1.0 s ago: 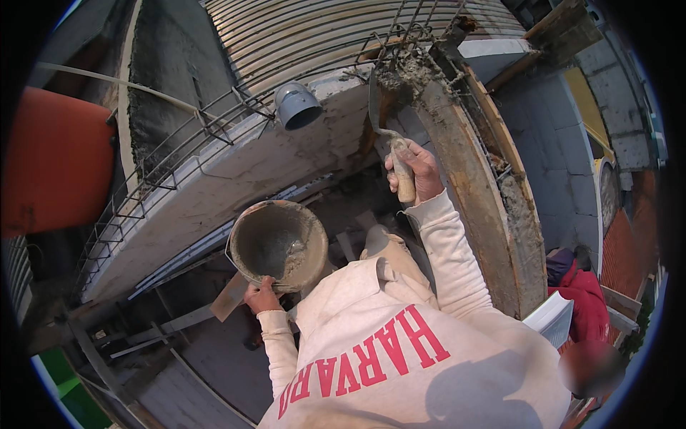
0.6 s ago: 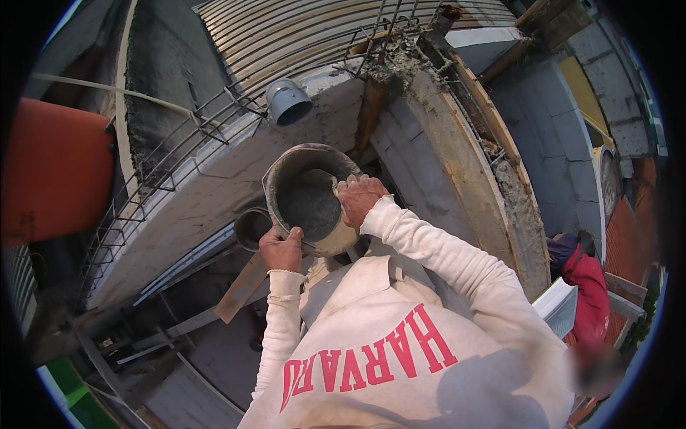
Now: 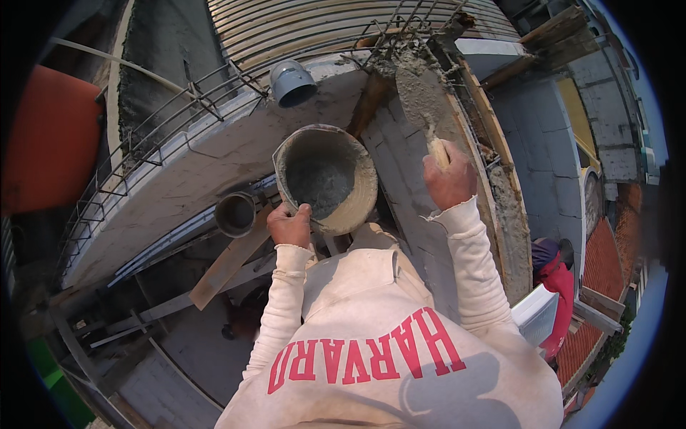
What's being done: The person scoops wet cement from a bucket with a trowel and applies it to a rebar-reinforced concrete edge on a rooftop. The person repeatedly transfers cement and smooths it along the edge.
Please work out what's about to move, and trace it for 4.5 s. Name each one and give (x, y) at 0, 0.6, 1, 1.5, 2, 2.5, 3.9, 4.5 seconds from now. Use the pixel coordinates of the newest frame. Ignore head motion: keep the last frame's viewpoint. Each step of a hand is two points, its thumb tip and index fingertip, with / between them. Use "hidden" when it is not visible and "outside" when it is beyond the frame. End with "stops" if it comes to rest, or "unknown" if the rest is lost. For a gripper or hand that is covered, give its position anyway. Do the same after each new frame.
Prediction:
cement-stained orange bucket: (325, 180) (251, 253) (249, 259) (281, 218) (318, 174) (307, 172) (415, 131) (510, 83)
left hand: (305, 208)/(305, 208) (245, 279)/(246, 278) (242, 285)/(241, 284) (265, 250)/(265, 249) (302, 193)/(299, 193) (282, 191)/(283, 192) (335, 114)/(341, 105) (468, 47)/(472, 40)
right hand: (428, 160)/(433, 149) (385, 86)/(394, 79) (398, 78)/(405, 74) (402, 86)/(409, 79) (402, 85)/(416, 87) (454, 165)/(456, 152) (474, 123)/(478, 99) (539, 126)/(542, 123)

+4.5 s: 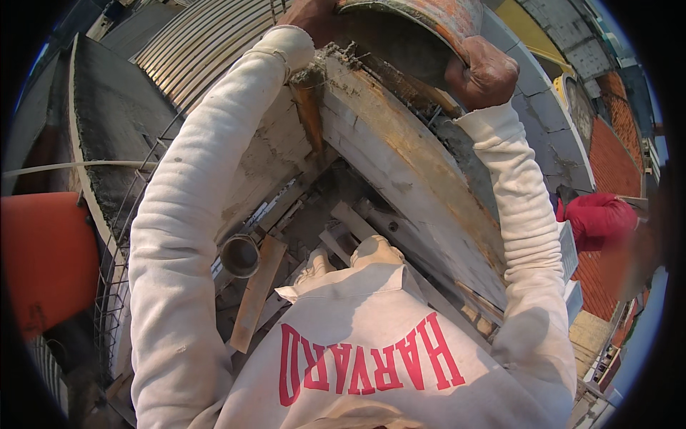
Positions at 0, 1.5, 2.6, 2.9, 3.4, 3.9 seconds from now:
cement-stained orange bucket: (407, 27) (416, 59) (245, 211) (245, 312) (359, 371) (391, 353)
left hand: (352, 15)/(355, 5) (355, 48)/(351, 32) (225, 257)/(209, 253) (260, 342)/(259, 347) (374, 371)/(385, 371) (406, 356)/(413, 350)
right hand: (459, 56)/(459, 52) (448, 119)/(458, 124) (280, 163)/(275, 148) (190, 213)/(177, 195) (152, 177)/(140, 169) (155, 166)/(139, 166)

